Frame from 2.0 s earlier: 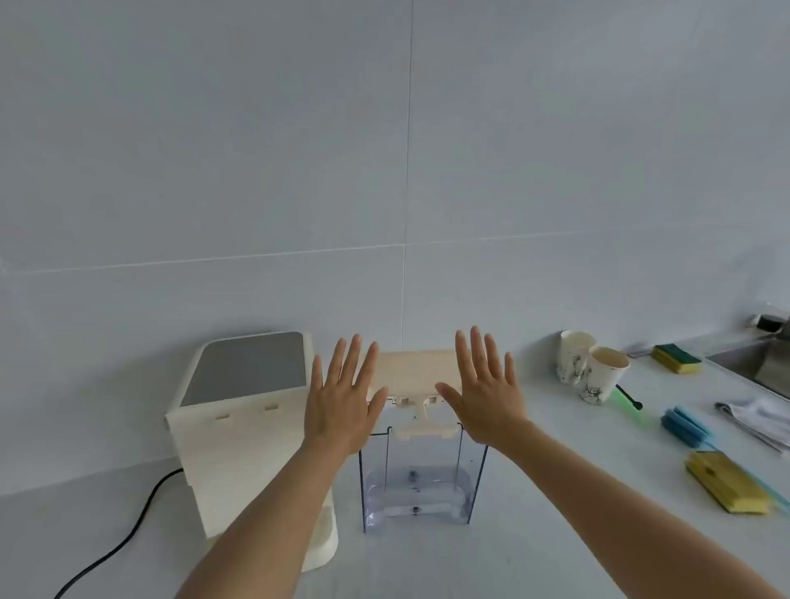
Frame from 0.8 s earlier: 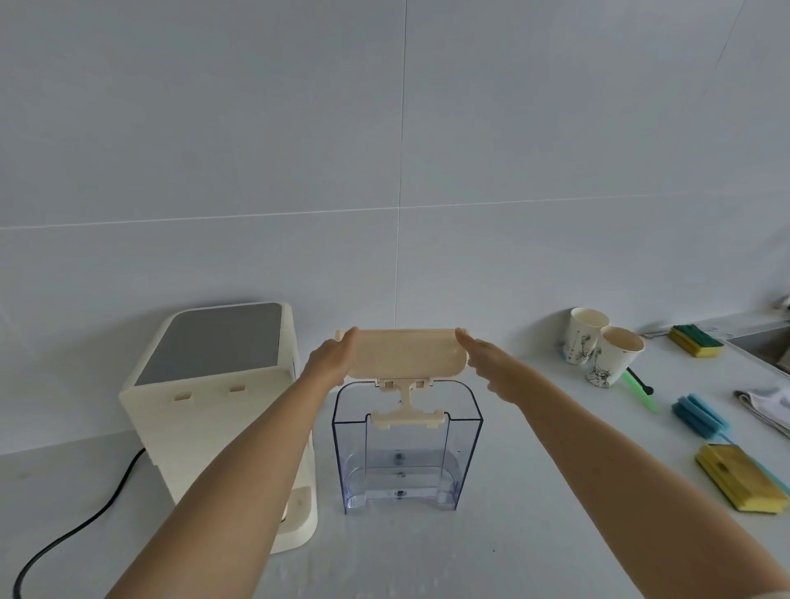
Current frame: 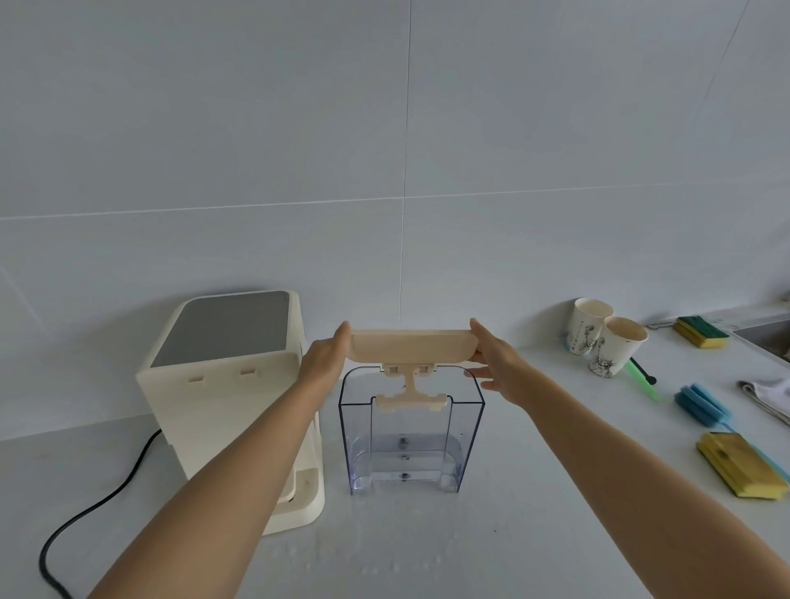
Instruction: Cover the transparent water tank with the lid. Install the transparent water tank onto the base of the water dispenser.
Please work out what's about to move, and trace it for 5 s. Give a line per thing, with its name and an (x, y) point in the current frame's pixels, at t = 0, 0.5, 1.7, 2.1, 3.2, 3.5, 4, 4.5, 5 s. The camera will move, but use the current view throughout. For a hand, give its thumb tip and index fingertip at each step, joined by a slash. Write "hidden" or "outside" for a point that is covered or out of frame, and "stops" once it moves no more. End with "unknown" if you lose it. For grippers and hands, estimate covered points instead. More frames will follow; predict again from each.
cream tank lid: (411, 346) (408, 372) (411, 384) (409, 383) (407, 391) (409, 388) (410, 384) (406, 383) (396, 380)
transparent water tank: (409, 436) (409, 436) (410, 441) (409, 440) (405, 473) (407, 470) (408, 471) (396, 464) (398, 438)
left hand: (346, 324)/(350, 350) (343, 367)/(350, 364) (373, 391)/(349, 421) (371, 386)/(354, 401) (397, 360)/(392, 359) (421, 383)/(402, 383) (446, 420)/(391, 394) (421, 429)/(383, 396) (366, 410)/(341, 371)
right hand: (469, 321)/(458, 345) (475, 365)/(472, 366) (445, 361)/(457, 351) (442, 370)/(444, 374) (403, 402)/(423, 417) (420, 351)/(427, 341) (381, 370)/(378, 339) (389, 368)/(395, 342) (415, 366)/(432, 348)

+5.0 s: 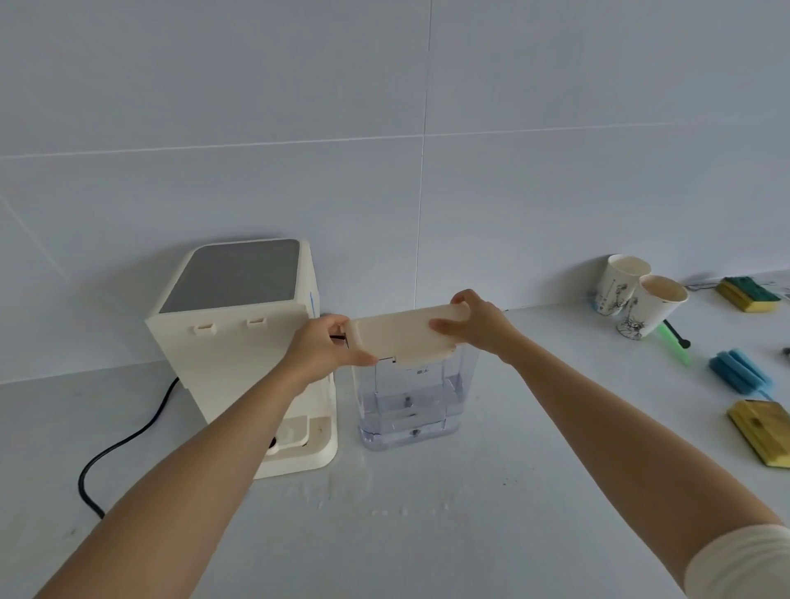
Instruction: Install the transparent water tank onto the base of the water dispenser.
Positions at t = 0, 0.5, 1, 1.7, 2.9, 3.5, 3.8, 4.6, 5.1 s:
cream tank lid: (410, 333) (417, 339) (421, 334) (420, 336) (227, 284) (227, 292) (231, 305) (238, 328) (236, 328)
transparent water tank: (411, 392) (415, 400) (415, 396) (414, 399) (226, 370) (221, 375) (226, 385) (233, 401) (231, 405)
left hand: (377, 363)/(353, 323) (376, 357)/(355, 306) (395, 393)/(376, 339) (394, 391)/(370, 342) (189, 368)/(187, 328) (187, 369)/(187, 332) (191, 382)/(189, 340) (203, 405)/(198, 359) (204, 404)/(194, 358)
right hand: (430, 320)/(449, 302) (446, 329)/(465, 313) (452, 384)/(492, 325) (438, 407)/(466, 351) (266, 363)/(293, 312) (258, 371)/(288, 321) (259, 380)/(290, 329) (263, 399)/(297, 338) (262, 401)/(300, 341)

